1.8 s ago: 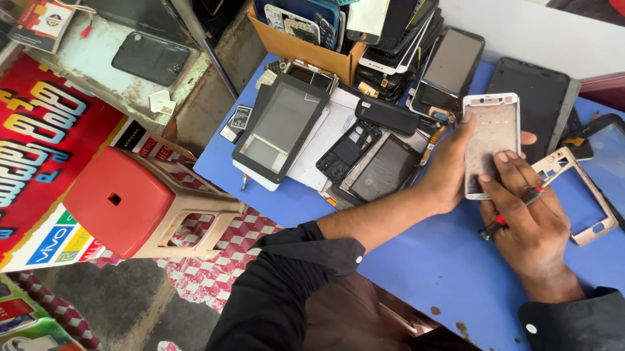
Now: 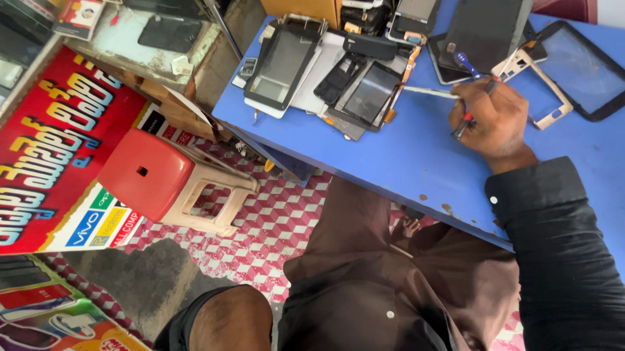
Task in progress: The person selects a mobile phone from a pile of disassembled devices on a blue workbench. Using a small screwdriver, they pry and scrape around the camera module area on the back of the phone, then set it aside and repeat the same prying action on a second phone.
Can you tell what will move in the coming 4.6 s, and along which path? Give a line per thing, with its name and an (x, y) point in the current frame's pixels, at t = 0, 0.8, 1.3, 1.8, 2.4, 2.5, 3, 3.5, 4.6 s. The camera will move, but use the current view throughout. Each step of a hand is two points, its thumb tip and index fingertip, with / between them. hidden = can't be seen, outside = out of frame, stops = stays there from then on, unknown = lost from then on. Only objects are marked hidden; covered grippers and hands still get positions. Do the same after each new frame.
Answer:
white smartphone frame: (432, 93) (424, 97) (419, 100) (425, 101) stops
red and black screwdriver: (472, 114) (466, 115) (448, 111) (463, 113) (473, 114) (470, 113) (476, 104) (479, 104) (483, 103)
silver display panel: hidden hidden hidden hidden hidden hidden outside outside (393, 19)
right hand: (459, 100)/(459, 94) (447, 118)/(439, 104) (430, 139)/(421, 116) (436, 128)/(442, 104) (454, 106)/(453, 98) (452, 105)/(451, 98) (459, 98)/(460, 87) (461, 96)/(463, 87) (467, 93)/(469, 84)

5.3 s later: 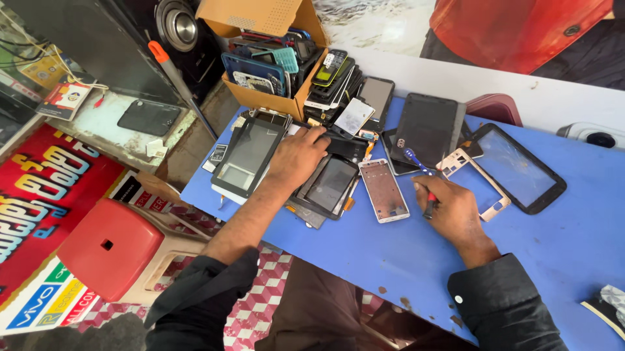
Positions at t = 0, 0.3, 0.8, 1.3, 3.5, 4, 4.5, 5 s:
teal keypad phone: (285, 59) (285, 59) (285, 59) (285, 59) hidden hidden (322, 101) (329, 167)
dark blue phone midframe: hidden hidden hidden hidden hidden hidden (226, 120) (295, 203)
black phone bezel frame: hidden hidden hidden hidden hidden hidden (342, 120) (360, 198)
black phone back cover: hidden (319, 140) (353, 110) stops
small black phone chassis: (314, 161) (310, 174) (312, 176) (312, 176) (312, 176) (312, 176) (312, 176) hidden
left hand: (322, 153)/(324, 142) (314, 153)/(316, 151) (344, 123)/(341, 124) (316, 131)/(314, 116) unknown

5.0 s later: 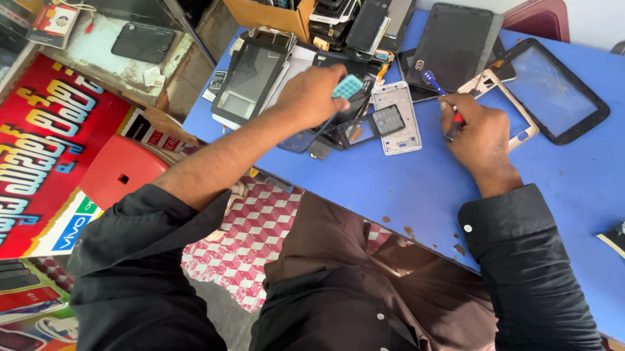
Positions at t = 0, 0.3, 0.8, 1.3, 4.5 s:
red and black screwdriver: (458, 117) (456, 118) (458, 116) (460, 115) (477, 112)
dark blue phone midframe: (305, 134) (318, 128) (324, 128) (320, 115) (320, 115)
left hand: (346, 106)/(341, 81) (349, 99)/(350, 74) (349, 95)/(351, 75) (317, 63)/(315, 48) (248, 2)/outside
right hand: (443, 104)/(446, 98) (439, 105)/(443, 100) (440, 104)/(444, 101) (443, 103)/(447, 100) (465, 102)/(464, 98)

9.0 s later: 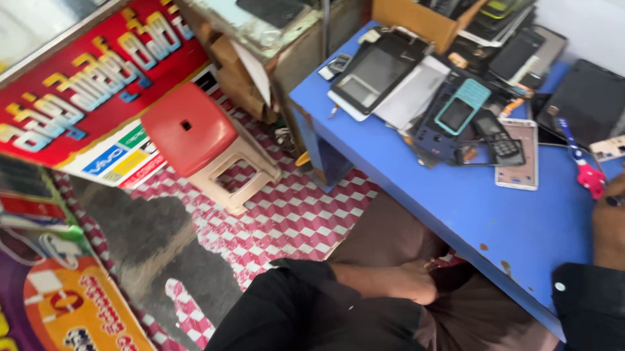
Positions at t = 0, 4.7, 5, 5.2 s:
smartphone in blue case: hidden hidden (436, 89) (448, 115)

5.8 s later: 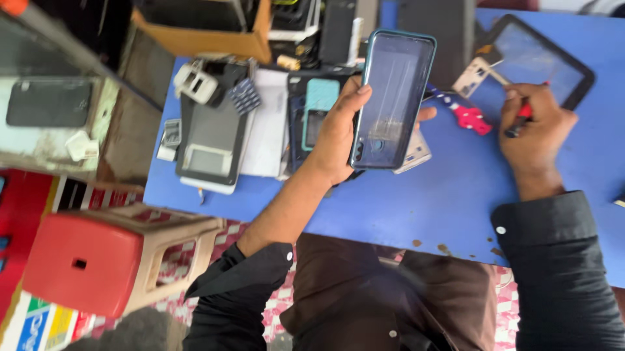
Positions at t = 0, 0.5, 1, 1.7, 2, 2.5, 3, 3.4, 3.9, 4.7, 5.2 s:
red and black screwdriver: (525, 110) (502, 129) (458, 154) (449, 149) (454, 136) (457, 125) (437, 142) (441, 140) (445, 138) (432, 146) (437, 143)
smartphone in blue case: (393, 99) (427, 77) (430, 80) (423, 76) (415, 68) (404, 64) (402, 70) (398, 70) (399, 75) (398, 78) (396, 80)
left hand: (367, 90)/(384, 88) (403, 63)/(433, 59) (407, 73)/(429, 63) (392, 68)/(428, 61) (391, 60)/(430, 54) (387, 60)/(424, 62) (388, 68)/(423, 69) (385, 69)/(416, 60) (391, 78)/(420, 65) (384, 76)/(423, 72) (380, 72)/(423, 72)
right hand: (520, 98)/(514, 99) (501, 127)/(491, 105) (441, 147)/(451, 137) (439, 142)/(440, 126) (443, 127)/(441, 108) (439, 114)/(440, 98) (429, 130)/(423, 122) (435, 123)/(425, 116) (433, 119)/(425, 112) (418, 143)/(416, 138) (423, 139)/(421, 135)

